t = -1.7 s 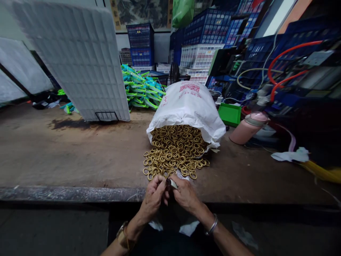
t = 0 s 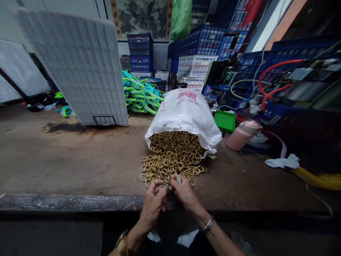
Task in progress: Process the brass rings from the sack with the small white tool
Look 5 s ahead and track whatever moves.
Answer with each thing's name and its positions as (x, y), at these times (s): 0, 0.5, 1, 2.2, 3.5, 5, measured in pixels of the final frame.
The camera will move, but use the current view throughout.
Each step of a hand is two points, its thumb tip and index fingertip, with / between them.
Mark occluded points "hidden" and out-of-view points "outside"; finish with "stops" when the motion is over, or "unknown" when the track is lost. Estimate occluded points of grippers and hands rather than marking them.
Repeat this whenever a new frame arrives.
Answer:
small white tool: (178, 179) (174, 185) (173, 183) (171, 192) (175, 187) (167, 187)
left hand: (167, 185)/(164, 183) (165, 189)/(167, 191) (163, 187)/(164, 195) (149, 185)/(150, 190) (166, 191)/(165, 196) (146, 189)/(149, 191)
right hand: (170, 179)/(172, 183) (166, 182)/(166, 186) (165, 182)/(166, 191) (174, 192)/(171, 190) (165, 186)/(168, 192) (168, 188)/(167, 188)

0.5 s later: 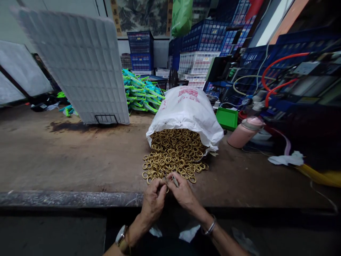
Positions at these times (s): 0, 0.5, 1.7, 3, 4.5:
small white tool: (175, 182) (174, 180) (173, 189) (176, 184) (168, 184)
left hand: (166, 186)/(168, 188) (164, 184)/(165, 192) (150, 181)/(151, 187) (167, 188)/(167, 193) (147, 186)/(150, 187)
right hand: (167, 179)/(168, 182) (166, 179)/(167, 188) (175, 189)/(172, 187) (166, 183)/(169, 189) (169, 185)/(168, 185)

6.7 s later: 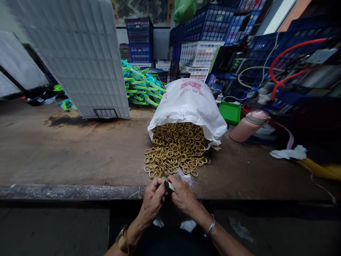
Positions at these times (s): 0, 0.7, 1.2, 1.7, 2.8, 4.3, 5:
small white tool: (170, 186) (169, 173) (178, 170) (181, 174) (178, 176) (167, 176) (174, 184)
brass ring: hidden hidden (165, 177) (171, 182) (166, 178) hidden hidden
left hand: (166, 182)/(164, 188) (159, 184)/(161, 187) (162, 178)/(162, 181) (171, 184)/(176, 178) (167, 182)/(166, 187) (155, 191)/(156, 193) (165, 187)/(163, 192)
right hand: (174, 191)/(167, 188) (166, 174)/(167, 173) (174, 168)/(175, 174) (172, 181)/(172, 179) (170, 175)/(171, 181) (171, 178)/(168, 175) (166, 183)/(168, 188)

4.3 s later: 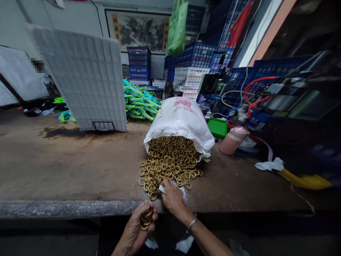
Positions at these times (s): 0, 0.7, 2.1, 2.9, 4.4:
small white tool: (161, 189) (168, 196) (167, 201) (171, 186) (176, 190)
handful of brass rings: (146, 218) hidden hidden hidden (153, 207)
left hand: (150, 204)/(151, 206) (159, 198)/(158, 205) (165, 194)/(163, 202) (164, 199)/(167, 209) (159, 191)/(159, 193)
right hand: (166, 191)/(163, 188) (161, 195)/(162, 200) (173, 206)/(166, 202) (175, 190)/(171, 186) (168, 188)/(168, 190)

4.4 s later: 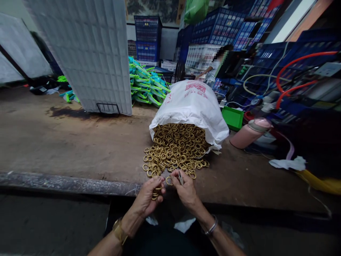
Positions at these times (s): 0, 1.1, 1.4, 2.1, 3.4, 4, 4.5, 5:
small white tool: (181, 178) (175, 181) (177, 180) (172, 189) (175, 171) (173, 171) (183, 179) (184, 182)
brass ring: hidden hidden hidden hidden hidden (170, 175) (173, 179) (173, 183)
left hand: (162, 178)/(163, 179) (165, 183)/(164, 189) (164, 183)/(163, 187) (167, 188)/(163, 195) (170, 214)/(171, 215) (176, 209)/(174, 212) (171, 182)/(168, 182) (173, 181)/(172, 186)
right hand: (172, 176)/(171, 178) (167, 178)/(168, 186) (171, 178)/(169, 184) (175, 191)/(168, 190) (178, 173)/(176, 171) (174, 174)/(173, 172) (174, 179)/(177, 180) (175, 181)/(177, 184)

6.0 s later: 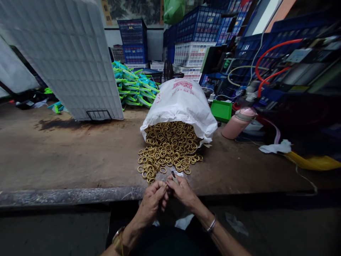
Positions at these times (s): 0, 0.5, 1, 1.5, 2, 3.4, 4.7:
small white tool: (175, 179) (175, 182) (166, 187) (164, 169) (168, 182) (165, 188) (172, 174)
brass ring: (163, 170) (163, 170) (163, 170) (162, 176) (160, 183) (157, 187) hidden
left hand: (166, 185)/(167, 193) (164, 184)/(163, 191) (160, 184)/(160, 192) (156, 186)/(158, 188) (156, 181)/(157, 183) (158, 186)/(158, 194) (156, 185)/(161, 179)
right hand: (167, 180)/(168, 186) (168, 182)/(167, 186) (171, 187)/(166, 183) (168, 171)/(166, 169) (165, 182)/(164, 183) (170, 190)/(164, 187) (163, 182)/(166, 182)

